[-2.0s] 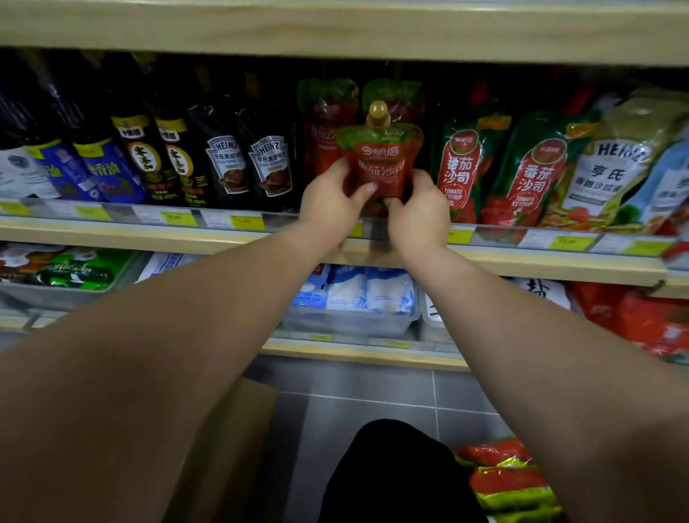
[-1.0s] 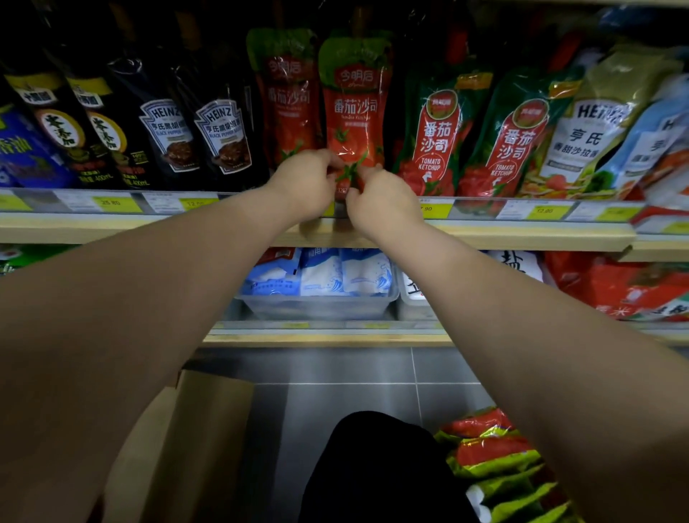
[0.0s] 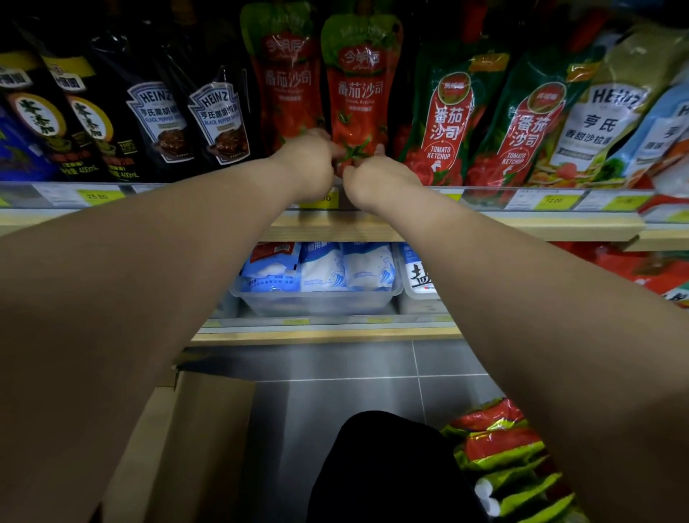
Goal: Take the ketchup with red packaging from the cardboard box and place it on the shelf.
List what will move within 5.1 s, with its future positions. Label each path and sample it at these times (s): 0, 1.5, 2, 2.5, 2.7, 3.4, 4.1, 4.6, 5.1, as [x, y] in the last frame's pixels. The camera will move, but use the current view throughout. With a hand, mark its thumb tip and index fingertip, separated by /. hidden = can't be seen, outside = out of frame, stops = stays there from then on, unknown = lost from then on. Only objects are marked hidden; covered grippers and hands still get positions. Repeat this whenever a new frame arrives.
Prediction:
red ketchup pouch with green top: hidden outside outside outside outside outside [246, 164] [306, 116] [288, 109]
left hand: [332, 165]/[343, 147] outside outside outside outside [46, 395]/[40, 363] [251, 202]/[236, 183] [293, 157]/[272, 134] [271, 159]/[251, 138]
right hand: [360, 165]/[369, 152] [29, 459]/[35, 444] outside/[8, 517] outside/[21, 522] outside/[22, 490] [79, 397]/[86, 368] [290, 201]/[295, 178] [319, 166]/[335, 149] [303, 158]/[325, 141]

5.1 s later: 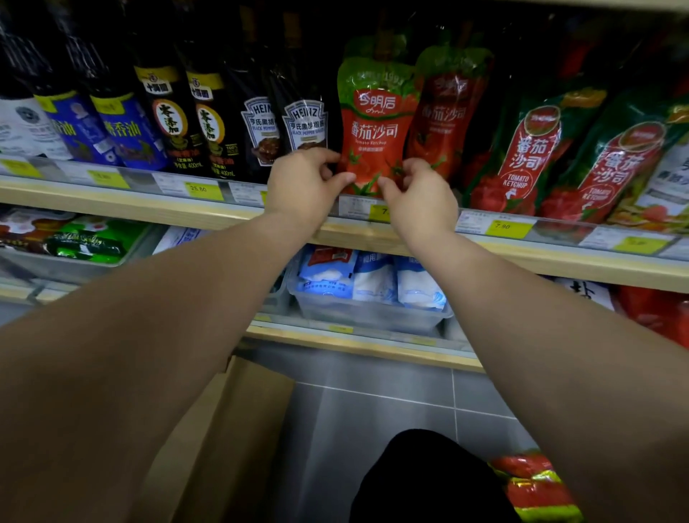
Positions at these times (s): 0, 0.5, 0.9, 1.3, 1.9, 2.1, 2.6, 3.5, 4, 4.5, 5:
red ketchup pouch with green top: [112, 455] [112, 455] [112, 455] [112, 455] [107, 454] [109, 454] [90, 422] [216, 263] [394, 162] [462, 155] [467, 139]
left hand: [353, 171]/[336, 151] [322, 198]/[319, 182] [175, 311]/[188, 297] [78, 403]/[86, 388] [87, 460]/[79, 455] [92, 461]/[88, 470] [77, 421]/[77, 439] [208, 302]/[200, 279] [376, 193]/[355, 158] [437, 173]/[416, 148] [438, 164]/[415, 154]
right hand: [381, 173]/[401, 160] [372, 206]/[392, 181] [208, 323]/[216, 301] [110, 401]/[120, 384] [93, 484]/[115, 460] [99, 481]/[124, 464] [100, 463]/[107, 431] [248, 317]/[263, 273] [406, 202]/[417, 175] [470, 180]/[477, 162] [472, 173]/[484, 171]

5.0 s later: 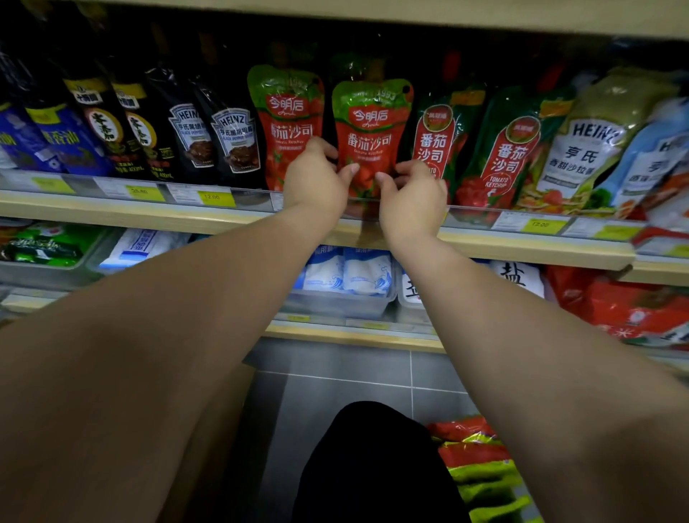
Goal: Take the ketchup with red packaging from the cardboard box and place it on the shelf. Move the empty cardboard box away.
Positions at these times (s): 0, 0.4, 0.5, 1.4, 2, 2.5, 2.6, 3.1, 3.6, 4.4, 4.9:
open brown cardboard box: [210, 453] [210, 453] [210, 453] [210, 453] [17, 446] outside outside hidden hidden hidden hidden
left hand: [353, 160]/[334, 151] [333, 197]/[327, 174] [303, 218]/[300, 199] [22, 482]/outside outside outside outside unknown
right hand: [383, 167]/[398, 164] [379, 198]/[384, 189] [351, 221]/[351, 210] [140, 364]/[133, 321] [153, 344]/[145, 332] outside outside unknown

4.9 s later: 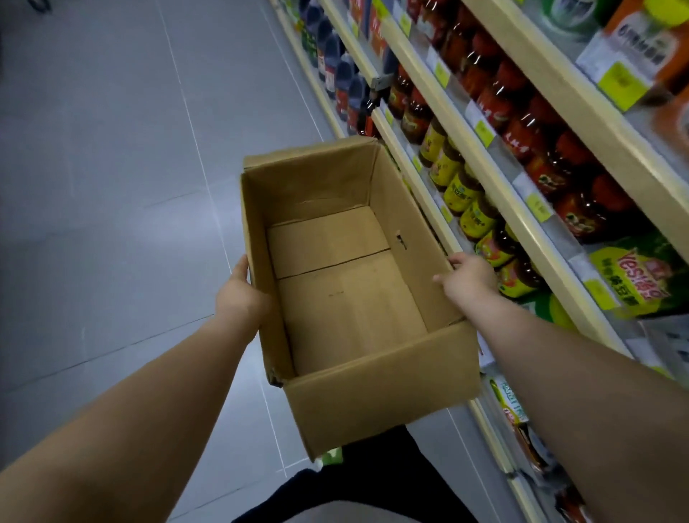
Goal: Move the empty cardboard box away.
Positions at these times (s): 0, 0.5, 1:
open brown cardboard box: [350, 293] [340, 255] [343, 264]
left hand: [267, 294]/[247, 252] [288, 263]/[275, 238] [310, 268]/[300, 253]
right hand: [434, 272]/[444, 257] [401, 246]/[404, 239] [393, 261]/[395, 255]

